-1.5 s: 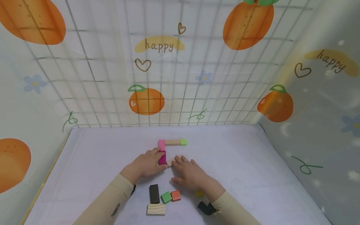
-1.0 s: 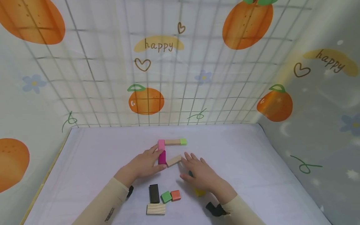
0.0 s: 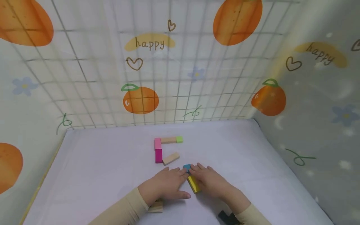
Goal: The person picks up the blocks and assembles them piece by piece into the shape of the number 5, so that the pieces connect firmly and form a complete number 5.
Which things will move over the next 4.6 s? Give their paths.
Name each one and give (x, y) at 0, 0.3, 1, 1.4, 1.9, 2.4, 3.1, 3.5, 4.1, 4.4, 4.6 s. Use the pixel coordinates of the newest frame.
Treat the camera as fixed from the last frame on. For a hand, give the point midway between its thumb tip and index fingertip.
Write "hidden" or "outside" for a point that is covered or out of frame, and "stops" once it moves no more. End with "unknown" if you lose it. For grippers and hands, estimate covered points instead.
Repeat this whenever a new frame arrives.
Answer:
small blue block: (187, 168) (185, 169) (184, 166) (186, 159) (185, 154) (186, 154) (186, 154) stops
left hand: (200, 182) (198, 181) (199, 182) (195, 176) (190, 173) (192, 175) unknown
right hand: (202, 171) (200, 174) (198, 173) (199, 165) (196, 158) (196, 158) (195, 157) (194, 156) stops

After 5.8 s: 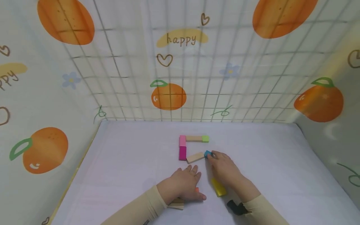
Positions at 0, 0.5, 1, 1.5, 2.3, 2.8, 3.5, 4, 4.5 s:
yellow rectangular block: (219, 187) (219, 187) (218, 187) (217, 172) (216, 167) stops
right hand: (219, 157) (220, 159) (229, 184) (228, 174) (227, 168) stops

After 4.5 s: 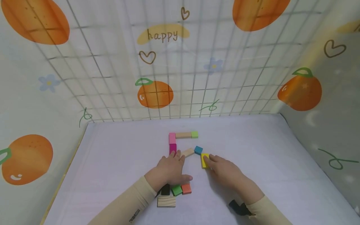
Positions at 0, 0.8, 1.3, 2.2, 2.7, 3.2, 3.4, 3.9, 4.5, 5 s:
striped natural wood block: (167, 202) (167, 202) (164, 203) (178, 213) (197, 202) (205, 187) (205, 184) (207, 186) (203, 188) (205, 182)
small orange block: (186, 188) (184, 187) (176, 191) stops
small dark green block: (177, 190) (176, 189) (170, 193) stops
left hand: (199, 165) (199, 161) (198, 159) (213, 163) (210, 164) unknown
right hand: (216, 162) (195, 197) (185, 210) outside (204, 220) (217, 197) (219, 190) (219, 189) (217, 190) (219, 186)

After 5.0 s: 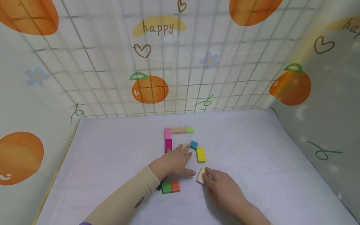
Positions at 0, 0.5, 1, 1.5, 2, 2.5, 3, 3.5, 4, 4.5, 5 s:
black rectangular block: (159, 186) (159, 186) (159, 186) (159, 186) (159, 186) (159, 186) (159, 186) (160, 178) (160, 178) (158, 179) (161, 176)
small orange block: (175, 186) (175, 186) (175, 186) (175, 186) (175, 186) (175, 186) (175, 186) (175, 186) (177, 186) (170, 191) (162, 192)
small dark green block: (167, 187) (167, 187) (167, 187) (167, 187) (167, 187) (167, 187) (167, 187) (165, 189) (163, 190) (161, 191) (153, 193)
right hand: (215, 179) (215, 178) (217, 176) (218, 175) (218, 175) (218, 174) (217, 169) (211, 158) unknown

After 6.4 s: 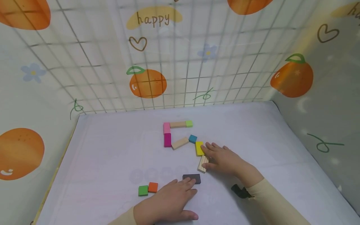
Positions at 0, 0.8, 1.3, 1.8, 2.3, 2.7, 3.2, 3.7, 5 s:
small orange block: (153, 187) (153, 187) (153, 187) (153, 187) (153, 187) (153, 187) (153, 187) (153, 187) (171, 178)

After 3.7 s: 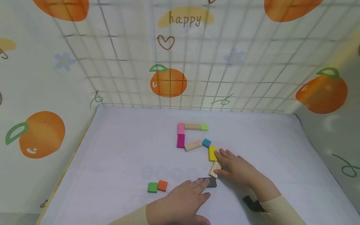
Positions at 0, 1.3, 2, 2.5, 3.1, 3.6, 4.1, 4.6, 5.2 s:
small orange block: (163, 186) (182, 180) (187, 182) (192, 183) stops
small dark green block: (152, 187) (152, 187) (152, 187) (152, 187) (152, 187) (158, 184) (164, 181) (175, 177) (179, 175)
left hand: (220, 206) (198, 193) (202, 196) (207, 198) (209, 199) (180, 191) (179, 189) (190, 183) (193, 184)

